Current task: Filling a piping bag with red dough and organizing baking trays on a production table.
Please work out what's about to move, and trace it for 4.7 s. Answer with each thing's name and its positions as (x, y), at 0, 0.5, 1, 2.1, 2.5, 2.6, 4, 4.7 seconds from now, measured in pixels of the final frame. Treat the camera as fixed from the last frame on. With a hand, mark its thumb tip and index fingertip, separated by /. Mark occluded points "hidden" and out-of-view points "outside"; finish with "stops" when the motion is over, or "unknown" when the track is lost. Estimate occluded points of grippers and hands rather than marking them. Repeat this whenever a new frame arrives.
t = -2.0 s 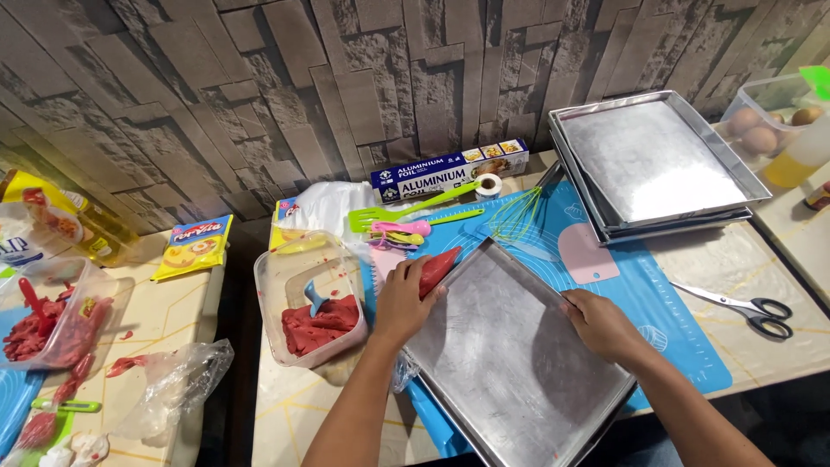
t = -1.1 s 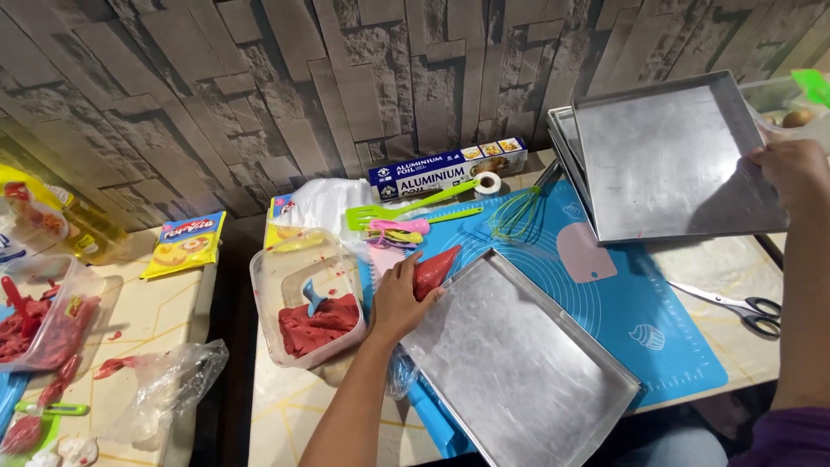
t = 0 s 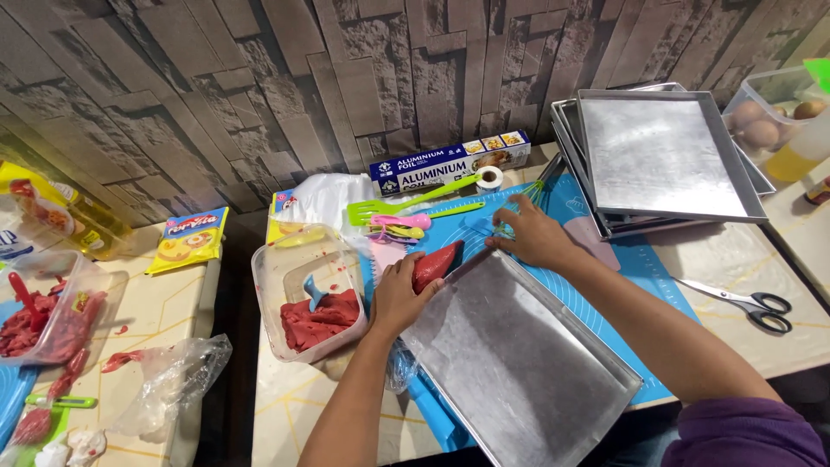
green whisk: (534, 192) (552, 198) (562, 185) (564, 199) stops
blue spatula with clear handle: (477, 228) (477, 228) (477, 228) (479, 212) (357, 255) (356, 255) (349, 255) (337, 247)
colorful measuring spoons: (398, 228) (398, 228) (398, 228) (398, 228) (391, 230) (391, 230) (391, 260) (382, 259)
thin green utensil: (455, 209) (455, 209) (455, 209) (455, 209) (455, 209) (455, 209) (455, 209) (433, 193)
left hand: (441, 280)/(421, 252) (440, 280)/(421, 252) (439, 281)/(420, 253) (423, 260)/(415, 246) (369, 255)/(385, 253) (368, 255)/(383, 255) (379, 247)/(386, 244) (385, 248)/(385, 252)
right hand: (490, 242)/(494, 222) (540, 242)/(563, 234) (569, 232)/(565, 221) (521, 237)/(515, 228) (417, 241)/(412, 241) (408, 236)/(404, 220) (411, 247)/(407, 242) (470, 193)/(460, 192)

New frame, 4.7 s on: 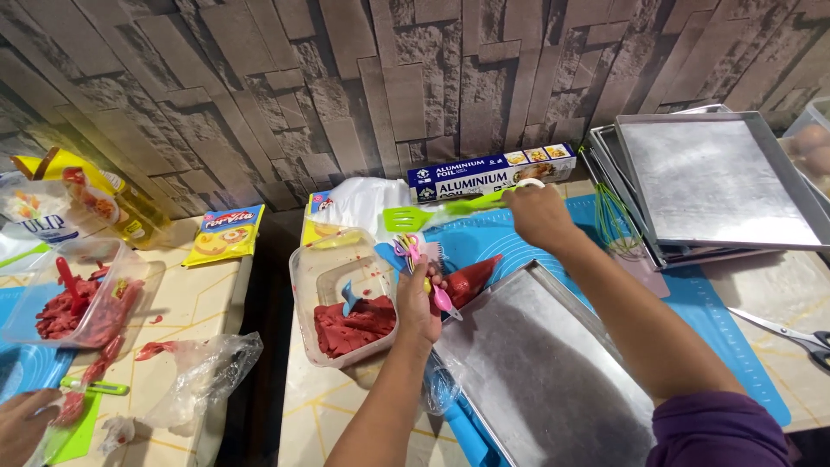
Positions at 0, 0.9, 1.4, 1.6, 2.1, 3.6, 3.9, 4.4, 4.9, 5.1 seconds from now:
colorful measuring spoons: (423, 269) (425, 276) (435, 277) (439, 275) (441, 282) (493, 324) (499, 339) hidden hidden hidden
thin green utensil: (477, 204) (439, 283) (443, 275) (450, 282) (448, 277) (495, 370) (500, 374) (554, 204) (584, 153) (578, 153)
green slotted spatula: (425, 215) (430, 215) (443, 211) (425, 234) (428, 235) (468, 368) (473, 373) (591, 269) (584, 213) (580, 212)
left hand: (425, 257)/(425, 261) (424, 255)/(423, 253) (419, 255)/(430, 250) (428, 259)/(437, 255) (440, 264)/(443, 257) (512, 354)/(516, 319) (519, 367)/(522, 326) (442, 266)/(468, 253) (453, 275)/(472, 255) (457, 276)/(476, 256)
right hand: (514, 206)/(503, 204) (482, 209)/(468, 203) (481, 235)/(480, 227) (471, 274)/(463, 262) (474, 296)/(461, 281) (525, 309)/(517, 308) (527, 336)/(521, 327) (560, 246)/(569, 241) (584, 190)/(605, 186) (583, 182)/(601, 184)

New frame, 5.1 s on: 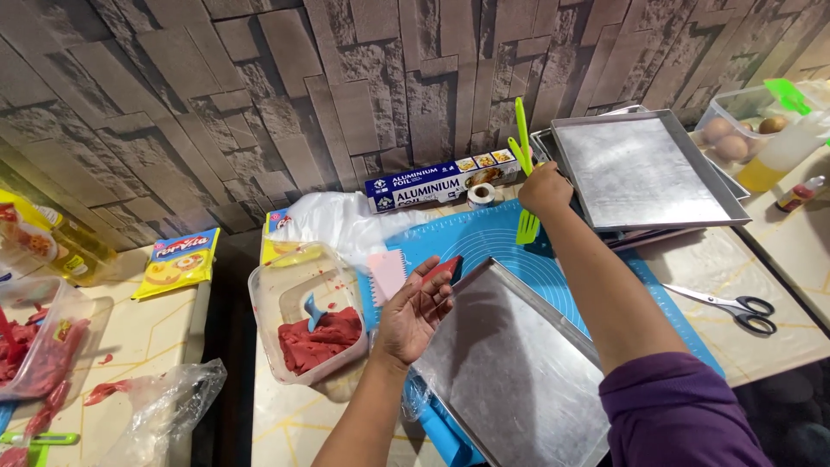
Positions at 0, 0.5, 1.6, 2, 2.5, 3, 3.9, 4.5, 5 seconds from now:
piping bag of red dough: (440, 274) (440, 274) (440, 274) (440, 274) (440, 274) (440, 274) (440, 274) (438, 280) (427, 285)
colorful measuring spoons: hidden (523, 167) (534, 187) stops
thin green utensil: (519, 156) (528, 156) (524, 185) (526, 191) (526, 190) (525, 193) (532, 153) (539, 185) (539, 185)
green slotted spatula: (529, 210) (526, 226) (515, 229) (527, 222) (533, 218) (525, 221) (537, 217) stops
left hand: (418, 279)/(435, 259) (418, 281)/(435, 261) (421, 282)/(438, 261) (420, 282)/(436, 261) (419, 282)/(434, 260) (417, 282)/(434, 260) (412, 279)/(410, 263) (440, 297)/(422, 263) (404, 333)/(394, 310)
right hand: (528, 183)/(544, 183) (531, 179)/(539, 163) (512, 248)/(516, 214) (516, 249)/(518, 241) (526, 243)/(523, 225) (539, 235)/(529, 214) (533, 183)/(544, 162) (512, 258)/(505, 240) (521, 290)/(509, 266)

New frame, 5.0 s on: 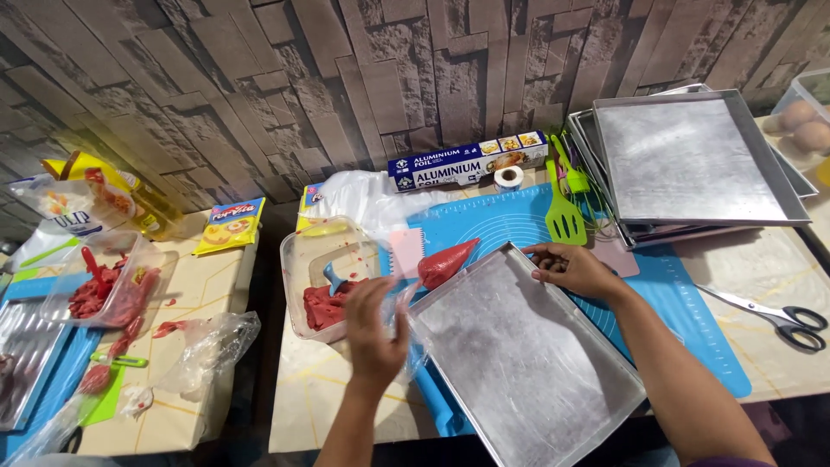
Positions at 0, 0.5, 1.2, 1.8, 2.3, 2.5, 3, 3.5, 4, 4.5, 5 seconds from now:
white plastic bags: (364, 201) (364, 201) (380, 209) (390, 206) (367, 192) (371, 143) (463, 237) (495, 258) (501, 214) (477, 248) (507, 238)
left hand: (402, 305)/(393, 283) (328, 267)/(315, 252) (391, 199)/(375, 164) (395, 192)/(388, 172) (365, 157)/(358, 143) (348, 119)/(340, 108) (435, 195)/(425, 182) (446, 251)/(449, 213) (446, 241)/(465, 220) (429, 234)/(448, 224) (443, 240)/(457, 216)
right hand: (533, 276)/(525, 251) (535, 272)/(527, 250) (534, 271)/(528, 251) (531, 269)/(527, 247) (534, 268)/(529, 247) (536, 268)/(530, 246) (518, 263)/(515, 201) (566, 244)/(528, 216) (480, 270)/(477, 216) (576, 176)/(559, 161) (496, 234)/(503, 225)

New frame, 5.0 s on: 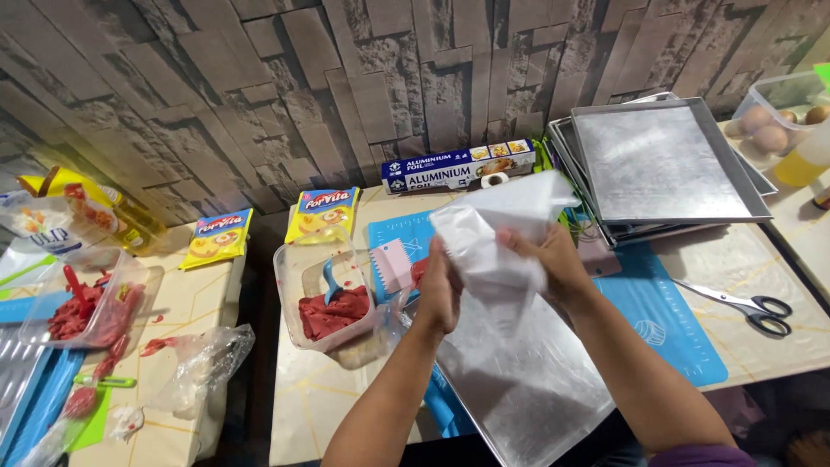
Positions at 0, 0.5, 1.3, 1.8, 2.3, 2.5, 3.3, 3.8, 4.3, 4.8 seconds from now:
white plastic bags: (499, 240) (531, 273) (459, 257) (496, 222) (484, 225) (477, 218) (373, 208) (369, 208) (377, 206) (384, 203)
yellow ForVita margarine packet: (324, 217) (324, 217) (324, 217) (331, 208) (328, 192) (320, 177) (317, 183) (333, 198) (328, 197) (336, 199)
left hand: (439, 244)/(450, 220) (459, 267)/(471, 267) (404, 235)/(419, 213) (332, 221)/(299, 201) (311, 193)/(308, 189) (311, 186)/(303, 176) (297, 188)/(293, 180) (319, 205)/(310, 202) (314, 205)/(306, 204) (265, 222)/(268, 218)
right hand: (490, 237)/(495, 227) (534, 274)/(525, 261) (477, 252)/(460, 229) (509, 221)/(503, 200) (494, 223)/(487, 205) (487, 215)/(481, 197) (363, 192)/(362, 188) (366, 219)/(359, 195) (367, 210)/(355, 197) (456, 210)/(453, 200)

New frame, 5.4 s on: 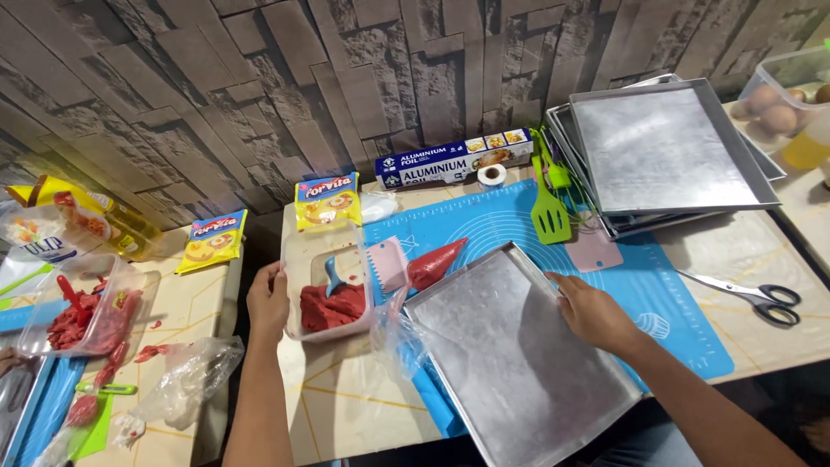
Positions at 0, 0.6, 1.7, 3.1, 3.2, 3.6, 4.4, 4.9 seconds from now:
deep metal baking tray: (521, 357) (544, 359) (643, 150) stops
piping bag of red dough: (433, 265) (433, 265) (438, 266) (689, 142) (684, 141) stops
pink serrated scraper: (388, 262) (388, 262) (388, 262) (388, 262) (388, 262) (393, 259) (412, 293) (539, 226)
left hand: (278, 271)/(280, 263) (397, 315)/(393, 295) (444, 285)/(427, 250) (403, 297)/(398, 272) (401, 292)/(398, 270) (406, 285)/(407, 271) (432, 261)/(393, 238) (448, 272)/(439, 238)
right hand: (562, 303)/(548, 275) (595, 307)/(591, 292) (754, 122)/(760, 115) (683, 138)/(711, 121) (686, 138)/(708, 125) (641, 146)/(658, 113) (460, 313)/(454, 292) (558, 231)/(561, 212)

